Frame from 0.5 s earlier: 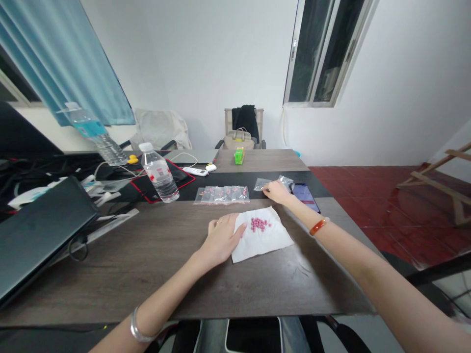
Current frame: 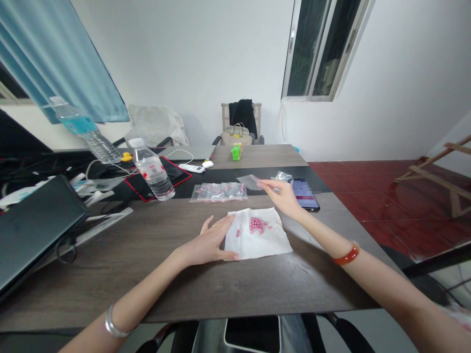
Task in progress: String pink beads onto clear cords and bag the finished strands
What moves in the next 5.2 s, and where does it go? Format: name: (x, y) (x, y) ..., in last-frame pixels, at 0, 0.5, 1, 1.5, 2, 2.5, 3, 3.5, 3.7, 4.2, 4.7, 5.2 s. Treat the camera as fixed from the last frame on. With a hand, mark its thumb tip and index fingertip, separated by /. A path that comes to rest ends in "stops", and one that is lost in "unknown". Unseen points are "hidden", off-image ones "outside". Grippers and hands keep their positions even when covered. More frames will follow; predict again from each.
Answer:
small clear zip bag: (250, 182) (241, 204) (237, 207) (231, 215) (232, 219) (234, 219) (231, 208) (232, 208) (233, 209) (236, 217) stops
left hand: (240, 257)/(238, 214) (251, 215)/(246, 189) (248, 216)/(242, 197) (241, 224)/(237, 206) (239, 229)/(238, 208) (245, 229)/(240, 209) (241, 215)/(233, 197) (240, 214)/(233, 196) (242, 217)/(235, 197) (247, 225)/(243, 203) stops
right hand: (261, 186)/(256, 184) (243, 210)/(249, 212) (245, 209)/(247, 209) (242, 223)/(241, 224) (239, 236)/(237, 236) (247, 214)/(244, 212) (243, 220)/(242, 217) (238, 228)/(238, 228) (248, 210)/(249, 212) (246, 212)/(243, 211) (254, 200)/(248, 199) (267, 232)/(270, 227)

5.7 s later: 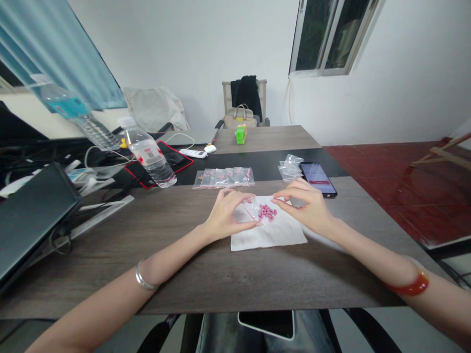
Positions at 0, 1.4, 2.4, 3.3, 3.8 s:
left hand: (260, 225)/(257, 199) (256, 215)/(251, 194) (260, 214)/(254, 192) (261, 218)/(256, 194) (265, 224)/(262, 199)
right hand: (274, 200)/(272, 201) (276, 209)/(274, 210) (274, 205)/(273, 204) (271, 209)/(271, 209) (269, 208)/(267, 208)

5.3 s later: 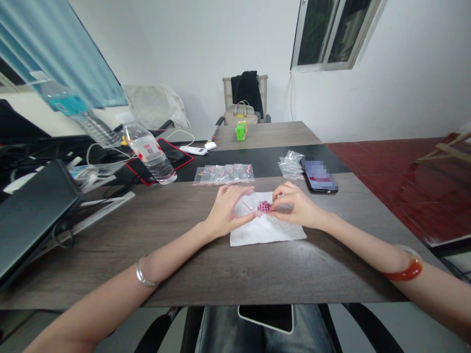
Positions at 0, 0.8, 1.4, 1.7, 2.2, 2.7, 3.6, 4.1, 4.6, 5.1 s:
small clear zip bag: (247, 205) (248, 207) (263, 217) (263, 214) (264, 218) (264, 221) (274, 168) (271, 163) (269, 160) (266, 161)
left hand: (259, 214)/(255, 191) (261, 211)/(253, 191) (255, 201)/(253, 206) (253, 199)/(252, 210) (256, 201)/(253, 214) (261, 207)/(259, 214) (275, 151)/(266, 162) (270, 147)/(265, 157) (264, 148)/(262, 156) (260, 156)/(260, 160)
right hand: (270, 213)/(272, 214) (262, 209)/(267, 211) (273, 199)/(271, 206) (270, 202)/(269, 205) (269, 206)/(270, 210) (265, 210)/(265, 214) (267, 156)/(272, 160) (272, 153)/(275, 160) (272, 152)/(268, 154) (268, 165)/(263, 160)

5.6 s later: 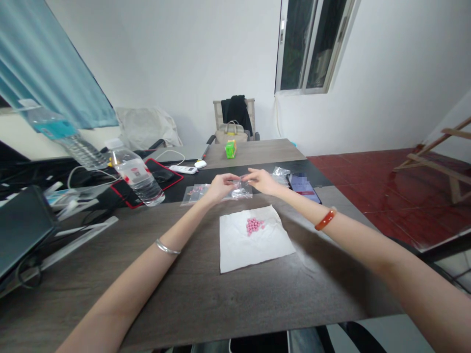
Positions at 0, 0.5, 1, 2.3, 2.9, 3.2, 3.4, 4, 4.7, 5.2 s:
small clear zip bag: (280, 178) (280, 178) hidden (257, 177) (237, 230) (237, 238) (231, 234) (227, 235) (225, 235) (228, 227)

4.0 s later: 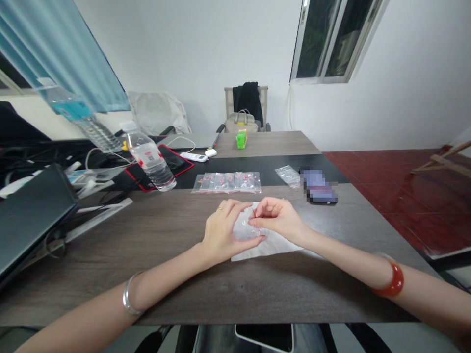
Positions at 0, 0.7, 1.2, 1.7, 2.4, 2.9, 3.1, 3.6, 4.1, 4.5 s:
small clear zip bag: (247, 226) (246, 224) (244, 216) (247, 206) (247, 207) (247, 205) (244, 202) (244, 202) (243, 199) (241, 199)
left hand: (262, 236)/(252, 208) (262, 229)/(253, 202) (256, 223)/(253, 202) (258, 212)/(257, 196) (260, 218)/(259, 199) (258, 214)/(256, 196) (256, 208)/(253, 192) (256, 208)/(254, 193) (253, 204)/(251, 193) (252, 203)/(250, 193)
right hand: (248, 225)/(259, 218) (249, 217)/(247, 217) (259, 203)/(252, 202) (269, 211)/(264, 211) (263, 201)/(261, 199) (264, 203)/(260, 203) (266, 203)/(261, 203) (269, 199)/(258, 193) (257, 197)/(251, 195) (250, 198)/(247, 195)

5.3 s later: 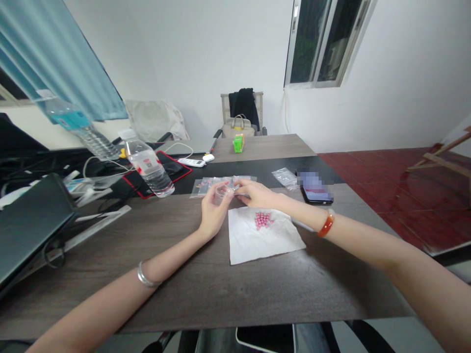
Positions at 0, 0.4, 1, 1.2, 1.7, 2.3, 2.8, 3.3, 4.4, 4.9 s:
small clear zip bag: (224, 192) (225, 194) (229, 194) (237, 200) (239, 204) (241, 208) (244, 211) (242, 213) (242, 207) (241, 205)
white paper tissue: (264, 233) (264, 233) (264, 233) (264, 233) (264, 233) (264, 233) (264, 233) (264, 233) (262, 222) (262, 222)
left hand: (231, 191)/(229, 184) (234, 193)/(232, 185) (239, 195)/(235, 187) (247, 203)/(242, 193) (249, 209)/(248, 198) (253, 218)/(250, 194) (254, 221)/(255, 197) (254, 221)/(253, 197) (252, 214)/(251, 200) (250, 209)/(247, 195)
right hand: (239, 197)/(229, 199) (244, 203)/(227, 208) (237, 195)/(232, 197) (239, 182)/(239, 178) (244, 203)/(238, 200) (262, 203)/(260, 204) (271, 216)/(265, 214) (269, 213)/(267, 214) (270, 204)/(269, 202) (266, 219)/(268, 219)

